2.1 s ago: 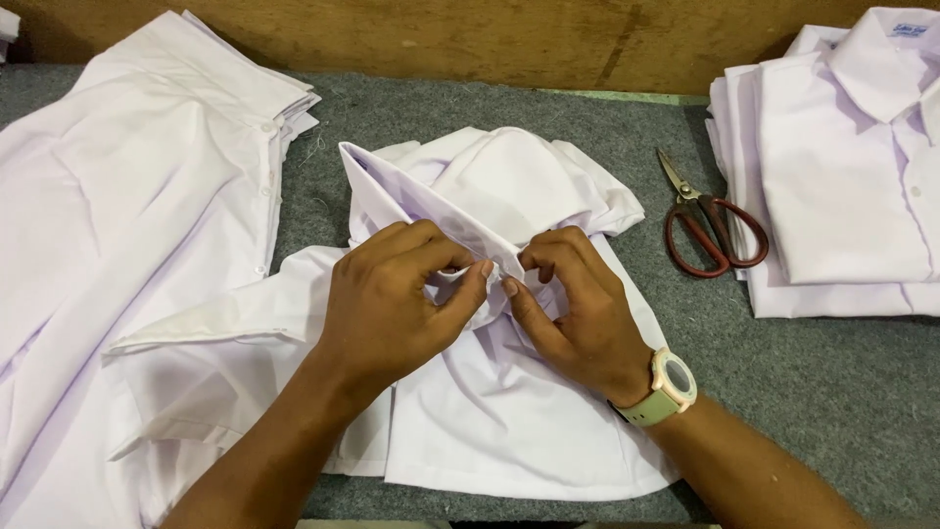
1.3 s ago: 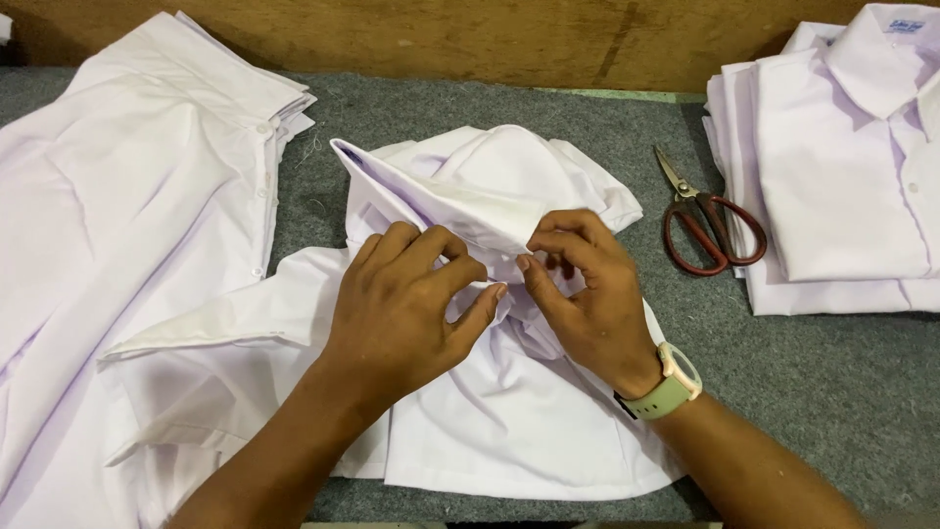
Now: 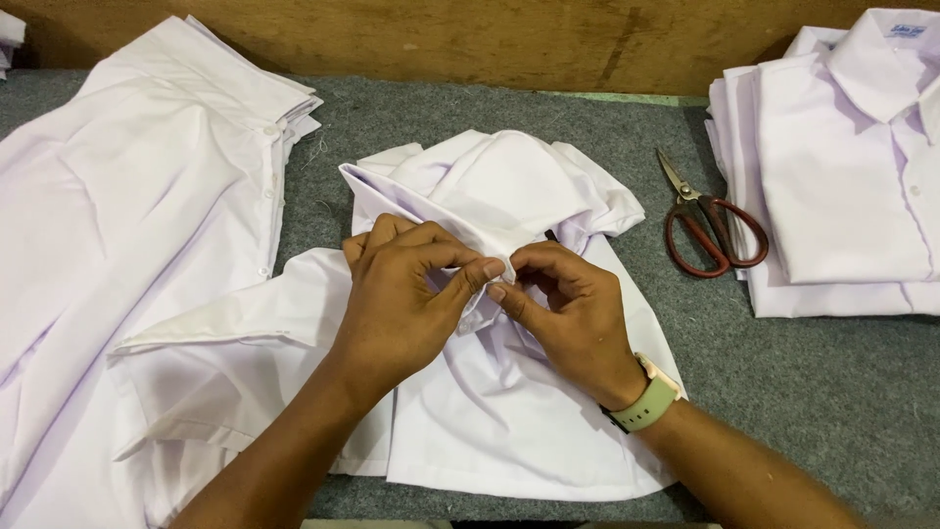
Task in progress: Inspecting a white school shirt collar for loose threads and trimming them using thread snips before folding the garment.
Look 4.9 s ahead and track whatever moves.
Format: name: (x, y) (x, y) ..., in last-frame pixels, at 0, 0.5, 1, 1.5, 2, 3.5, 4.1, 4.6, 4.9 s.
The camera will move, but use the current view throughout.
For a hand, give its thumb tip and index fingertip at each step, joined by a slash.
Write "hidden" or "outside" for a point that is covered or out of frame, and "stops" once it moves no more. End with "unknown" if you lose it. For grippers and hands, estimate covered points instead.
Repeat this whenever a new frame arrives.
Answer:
left hand: (504, 267)/(496, 277) (486, 272)/(489, 284) (492, 276)/(490, 276) (491, 276)/(487, 281) (485, 289)/(480, 291) (504, 270)/(490, 279) (481, 266)/(487, 276) (477, 275)/(486, 273) (481, 272)/(487, 265)
right hand: (493, 290)/(500, 267) (497, 288)/(505, 265) (502, 281)/(502, 265) (505, 281)/(509, 262) (497, 293)/(501, 273) (526, 274)/(500, 273) (509, 272)/(501, 254) (499, 283)/(500, 261) (504, 275)/(505, 263)

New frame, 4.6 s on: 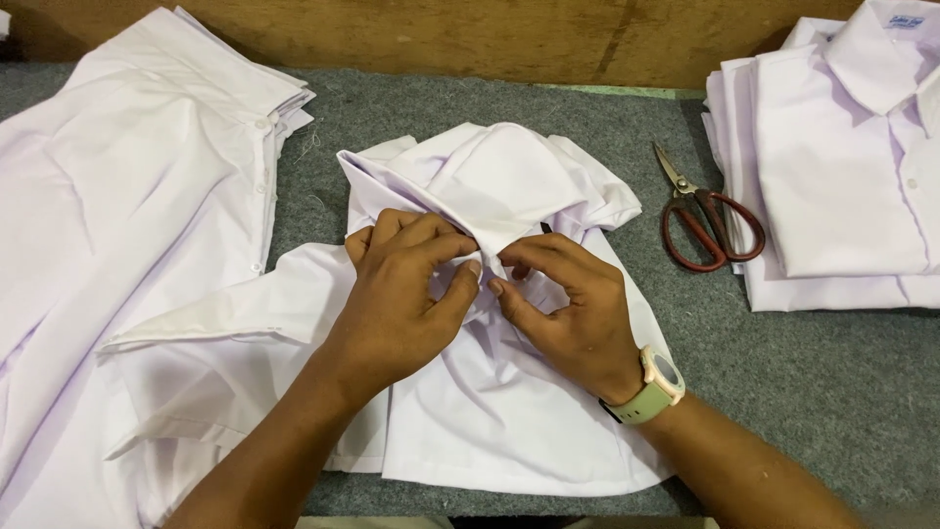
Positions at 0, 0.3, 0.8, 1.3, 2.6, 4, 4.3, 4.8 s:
left hand: (473, 270)/(483, 268) (477, 267)/(484, 260) (490, 266)/(488, 255) (494, 266)/(496, 261) (474, 254)/(482, 245) (483, 260)/(477, 252) (481, 257)/(467, 224) (468, 261)/(454, 211)
right hand: (496, 278)/(497, 256) (501, 270)/(502, 258) (503, 267)/(501, 250) (509, 269)/(514, 269) (504, 262)/(497, 246) stops

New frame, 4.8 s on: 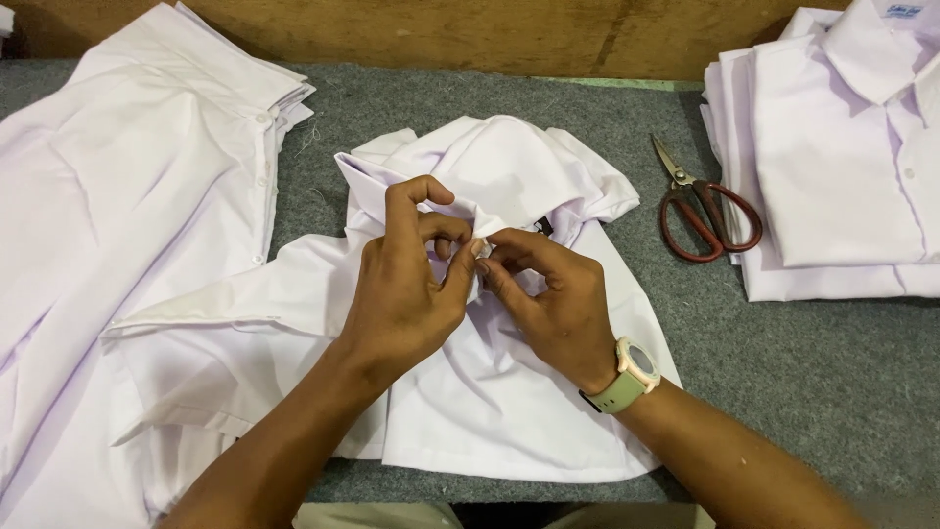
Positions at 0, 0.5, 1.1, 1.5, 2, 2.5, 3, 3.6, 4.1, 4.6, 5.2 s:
left hand: (466, 251)/(452, 202) (474, 243)/(451, 209) (467, 255)/(460, 206) (465, 252)/(474, 200) (471, 253)/(475, 199) (471, 272)/(472, 233) (459, 272)/(454, 233) (476, 283)/(463, 219) (472, 297)/(453, 226) (473, 282)/(476, 273) (436, 270)/(427, 245)
right hand: (489, 263)/(490, 233) (495, 255)/(494, 236) (492, 255)/(488, 238) (495, 252)/(488, 244) (503, 248)/(492, 243) (500, 277)/(499, 249) (490, 286)/(509, 281) (478, 286)/(494, 282) (496, 272)/(515, 268) (514, 280)/(500, 264) (486, 282)/(514, 272)

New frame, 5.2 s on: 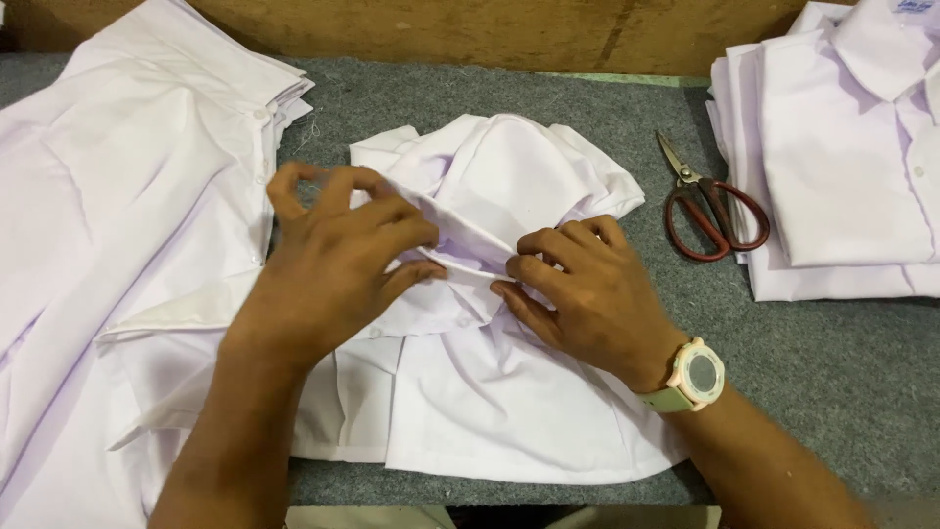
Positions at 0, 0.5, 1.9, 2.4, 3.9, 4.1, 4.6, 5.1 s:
left hand: (439, 271)/(430, 246) (397, 204)/(388, 211) (420, 278)/(497, 248) (433, 267)/(502, 233) (382, 256)/(423, 228) (402, 259)/(438, 230) (409, 288)/(464, 227) (414, 288)/(445, 230)
right hand: (491, 284)/(519, 274) (488, 301)/(510, 283) (575, 238)/(542, 214) (565, 236)/(534, 222) (589, 229)/(568, 195) (591, 230)/(573, 209) (611, 247)/(581, 209) (602, 251)/(574, 207)

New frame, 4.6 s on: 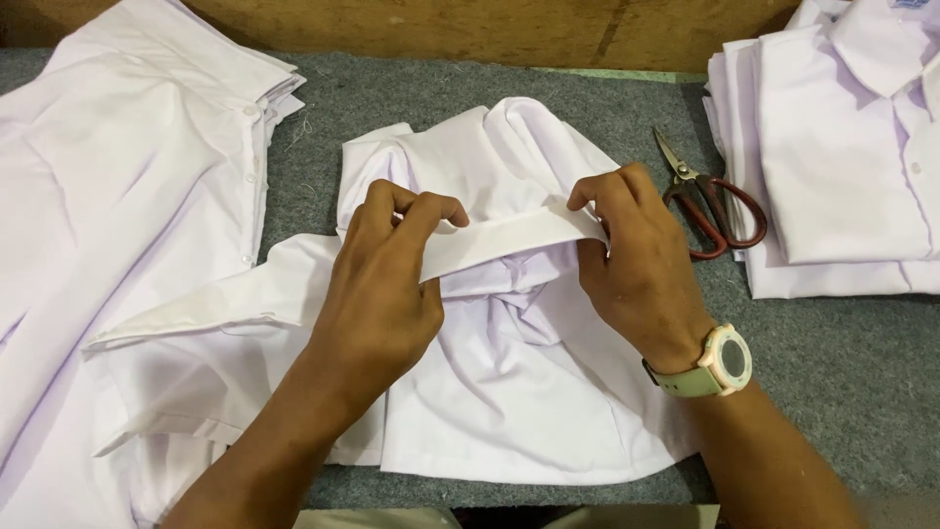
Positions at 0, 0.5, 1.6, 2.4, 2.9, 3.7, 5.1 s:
white school shirt: (495, 301) (498, 300) (493, 301) (467, 301) (472, 303) (492, 302) (500, 308)
left hand: (403, 288)/(459, 226) (408, 289)/(439, 229) (473, 274)/(480, 237) (370, 223)/(386, 166) (446, 244)/(443, 212) (468, 296)/(442, 282) (464, 253)/(470, 295)
right hand: (608, 245)/(578, 207) (599, 249)/(571, 205) (505, 269)/(505, 270) (481, 301)/(480, 312) (487, 286)/(482, 291) (510, 265)/(529, 205) (516, 245)/(541, 279)

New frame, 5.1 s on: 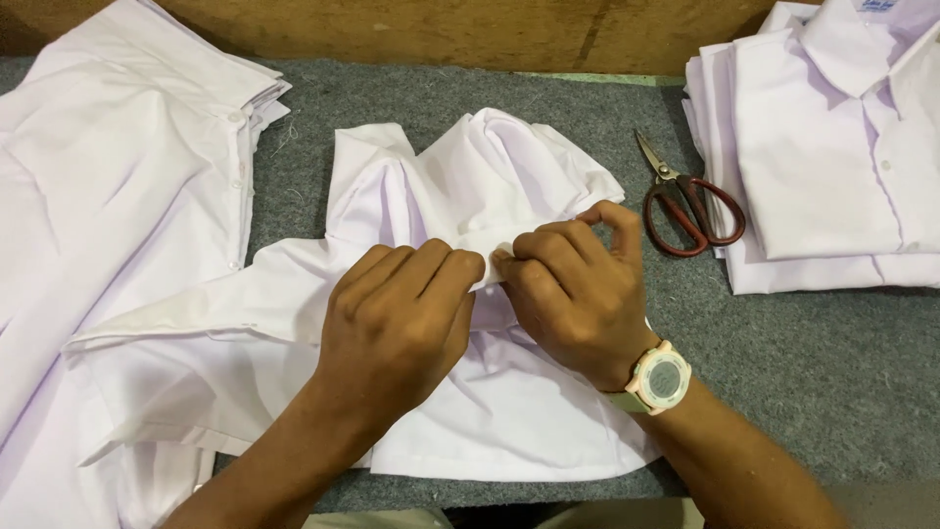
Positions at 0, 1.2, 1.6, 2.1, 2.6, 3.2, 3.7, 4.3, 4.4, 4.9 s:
white school shirt: (485, 307) (483, 303) (485, 301) (492, 301) (471, 312) stops
left hand: (448, 254)/(454, 295) (433, 237)/(451, 263) (382, 254)/(421, 235) (468, 284)/(478, 269) (456, 275)/(444, 276) (459, 279)/(441, 286) (460, 280)/(458, 287) (434, 260)/(420, 271) (431, 257)/(422, 269) (422, 241)/(402, 264)
right hand: (499, 245)/(524, 278) (525, 237)/(543, 248) (573, 198)/(569, 196) (578, 226)/(574, 193) (466, 292)/(480, 245) (480, 290)/(473, 270) (481, 297)/(485, 284) (467, 299)/(482, 283) (467, 299)/(480, 281) (458, 303)/(473, 287)

